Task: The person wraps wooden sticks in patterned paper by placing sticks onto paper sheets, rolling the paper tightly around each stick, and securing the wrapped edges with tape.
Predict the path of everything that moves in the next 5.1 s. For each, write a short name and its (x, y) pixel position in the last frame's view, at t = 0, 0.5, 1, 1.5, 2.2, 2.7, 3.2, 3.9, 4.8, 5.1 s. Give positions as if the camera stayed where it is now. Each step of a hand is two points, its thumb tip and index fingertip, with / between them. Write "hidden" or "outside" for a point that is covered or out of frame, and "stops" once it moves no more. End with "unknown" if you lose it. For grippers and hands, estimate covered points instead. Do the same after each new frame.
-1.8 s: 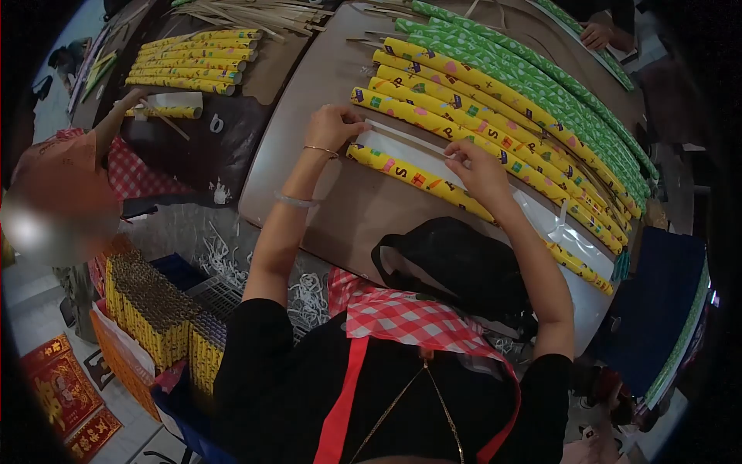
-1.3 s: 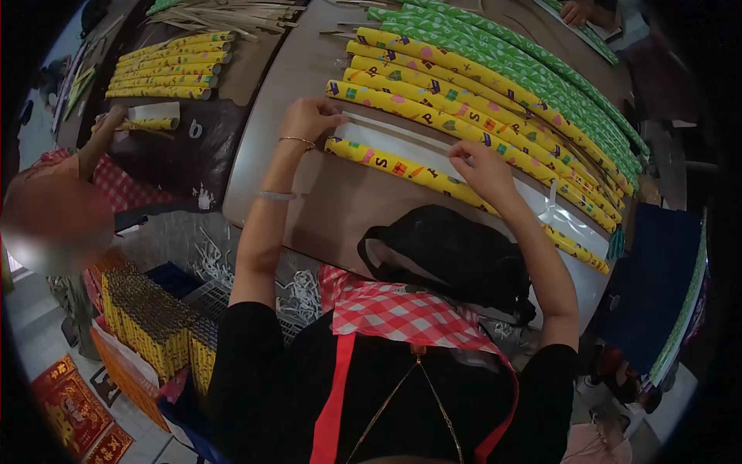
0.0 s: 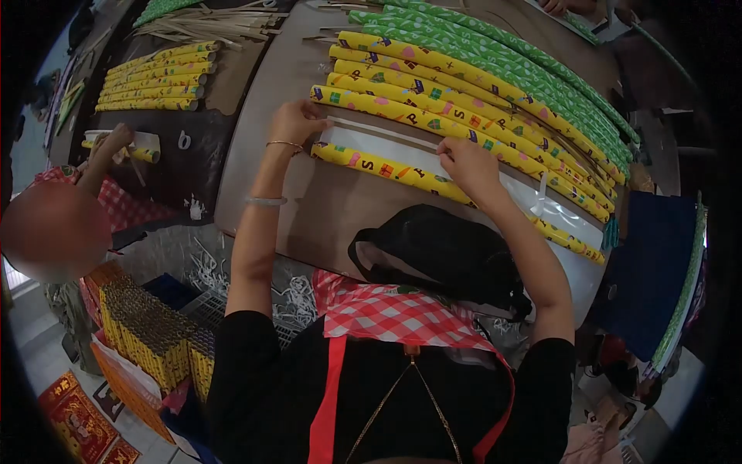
thin brown wooden strip: (438, 147) (415, 140) (427, 142) (433, 148) (460, 156) (482, 167) (501, 168) (493, 170) stops
left hand: (329, 125)/(315, 118) (329, 126)/(311, 115) (328, 125)/(311, 116) (301, 115)/(292, 106) (424, 157)/(422, 153) (420, 164)/(430, 155) (418, 164)/(428, 154) (417, 163)/(427, 153) (421, 169)/(428, 154) (422, 166)/(430, 153)
right hand: (444, 156)/(445, 156) (410, 148)/(398, 137) (435, 155)/(413, 145) (438, 160)/(426, 150) (443, 161)/(439, 154) (519, 182)/(514, 176) (559, 210)/(556, 203) (545, 194)/(547, 187) (539, 197)/(539, 197) (540, 199)/(542, 196)

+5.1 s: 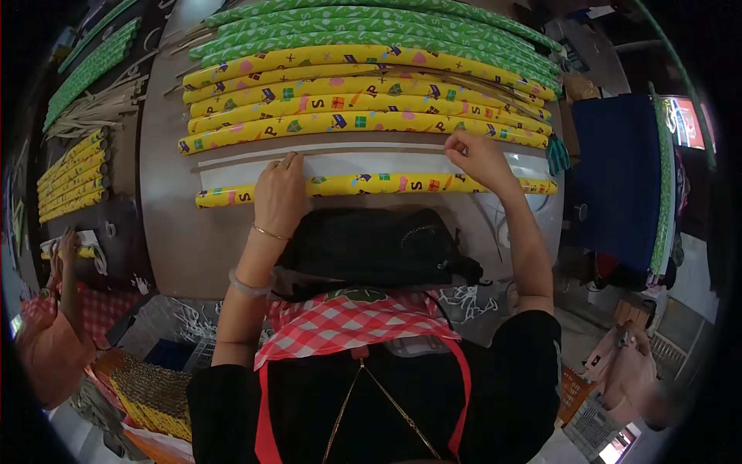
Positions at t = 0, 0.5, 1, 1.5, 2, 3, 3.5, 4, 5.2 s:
thin brown wooden strip: (377, 150) (381, 149) (379, 149) (377, 149) (383, 150) (401, 152) (416, 153) (435, 149) (439, 152)
white tape backing strip: (527, 191) (527, 191) (527, 191) (527, 191) (527, 191) (527, 191) (527, 191) (527, 191) (575, 192)
left hand: (296, 175)/(299, 158) (295, 174)/(300, 156) (295, 176)/(299, 158) (306, 176)/(303, 155) (323, 174)/(315, 154) (317, 172)/(313, 156) (364, 156)/(363, 147) (425, 152)/(421, 145) (442, 173)/(430, 173)
right hand: (449, 153)/(451, 149) (452, 156)/(454, 151) (450, 155)/(451, 151) (450, 155)/(452, 150) (460, 154)/(464, 151) (434, 172)/(433, 159) (428, 175)/(428, 158) (445, 187)/(443, 173) (532, 184)/(529, 171)

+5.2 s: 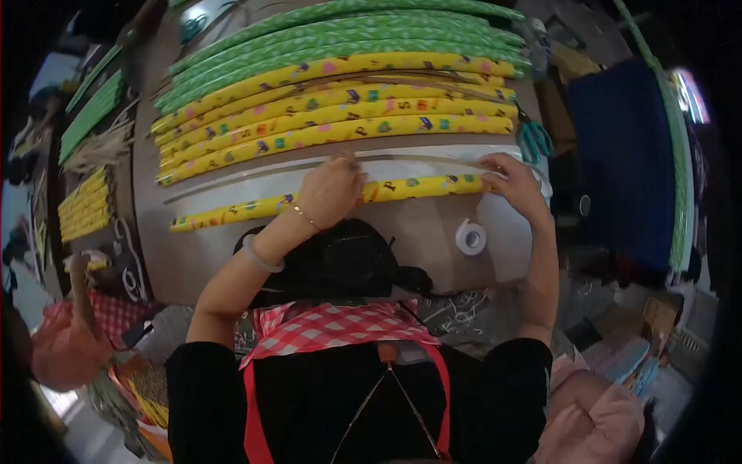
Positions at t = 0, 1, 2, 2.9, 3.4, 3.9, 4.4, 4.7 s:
thin brown wooden strip: (362, 159) (361, 155) (353, 156) (354, 156) (355, 157) (358, 158) (363, 161) (377, 155)
white tape backing strip: (539, 181) (546, 164) stops
left hand: (364, 181)/(355, 183) (362, 178)/(360, 168) (360, 181)/(358, 169) (364, 185)/(358, 166) (365, 182)/(358, 168) (360, 180)/(355, 169) (433, 177)/(423, 163) (432, 178)/(422, 163)
right hand: (487, 178)/(484, 163) (429, 153)/(431, 146) (440, 152)/(444, 151) (442, 150)/(446, 147) (419, 156)/(427, 149) (438, 156)/(449, 154) (441, 154)/(448, 151) (464, 156)/(470, 151)

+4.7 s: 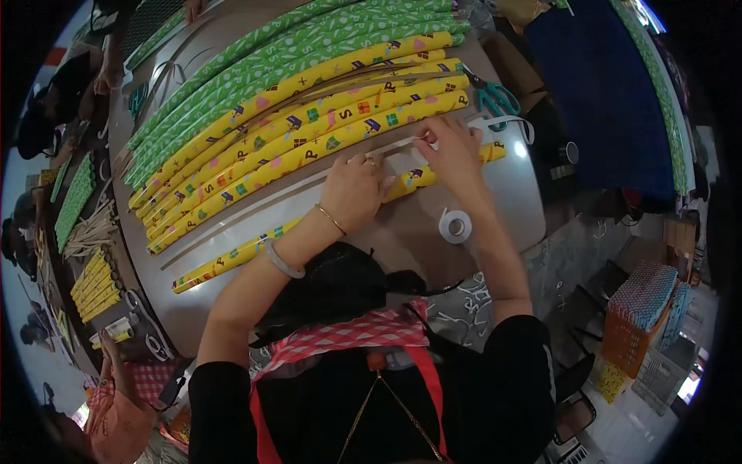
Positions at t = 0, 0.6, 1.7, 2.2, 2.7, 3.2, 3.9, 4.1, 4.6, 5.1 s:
white tape backing strip: (512, 122) (512, 122) (495, 116) (525, 115) (584, 149) (473, 334) hidden hidden hidden hidden
left hand: (391, 180)/(379, 166) (389, 183)/(381, 159) (387, 185)/(381, 157) (388, 186)/(381, 158) (390, 187)/(381, 156) (390, 183)/(381, 160) (385, 179)/(382, 166) (384, 180)/(380, 163) (385, 176)/(380, 160) (377, 172)/(373, 168)
right hand: (420, 146)/(425, 139) (435, 140)/(438, 122) (498, 113)/(503, 112) (545, 113)/(548, 115) (616, 147)/(619, 157) (474, 333)/(478, 340) (397, 176)/(395, 157) (412, 170)/(410, 152) (492, 130)/(488, 121) (438, 189)/(434, 173)

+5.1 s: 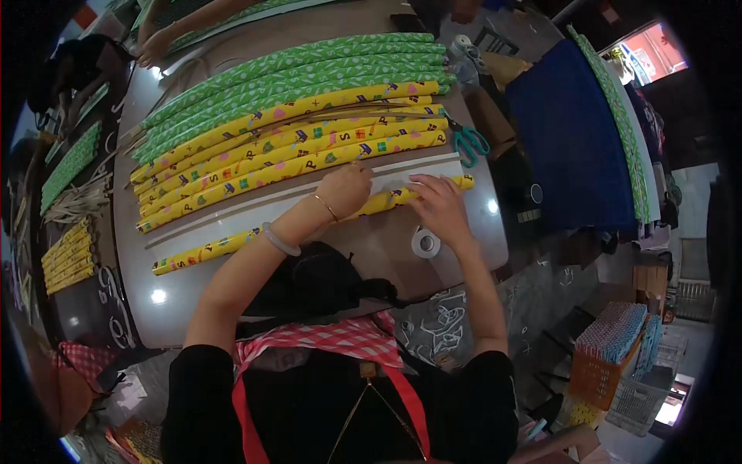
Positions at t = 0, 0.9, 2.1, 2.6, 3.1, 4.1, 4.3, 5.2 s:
yellow patterned paper roll: (325, 216) (288, 223) (327, 231) (330, 234) (328, 235) (326, 238) (326, 237) (326, 231)
left hand: (366, 185)/(362, 183) (189, 264)/(187, 248) (183, 278)/(180, 260) stops
right hand: (415, 204)/(412, 190) (411, 205)/(409, 190) (474, 160)/(473, 148) (485, 154)/(482, 145) (462, 154)/(454, 153) (451, 155)/(449, 161) (452, 155)/(448, 160) (456, 147)/(455, 154)

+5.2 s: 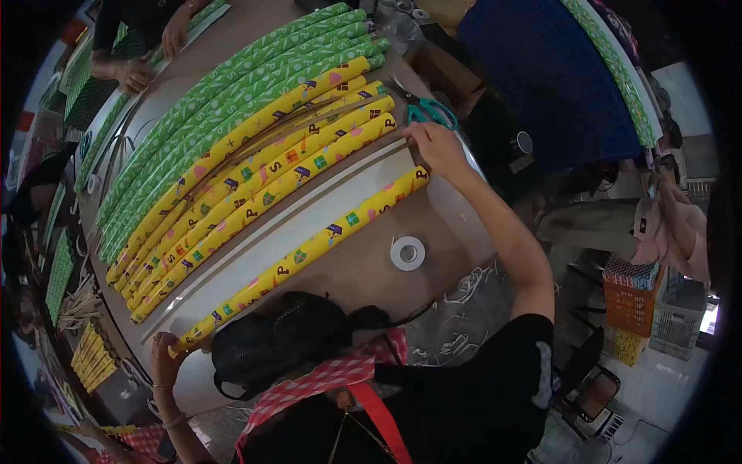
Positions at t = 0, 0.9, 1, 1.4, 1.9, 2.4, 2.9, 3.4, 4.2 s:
yellow patterned paper roll: (311, 249) (247, 291) (238, 293) (262, 297) (280, 284) (315, 265) (301, 263) (302, 257) (294, 253)
thin brown wooden strip: (288, 216) (246, 235) (241, 236) (257, 235) (272, 238) (279, 243) (256, 251) (266, 257) (282, 251)
right hand: (409, 129)/(412, 136) (361, 226)/(344, 207) (360, 226)/(344, 209) (366, 246)/(355, 229) (369, 242)/(357, 226) (369, 241)/(362, 222) (370, 242)/(360, 220) (366, 230)/(357, 208) (353, 226)/(348, 205)

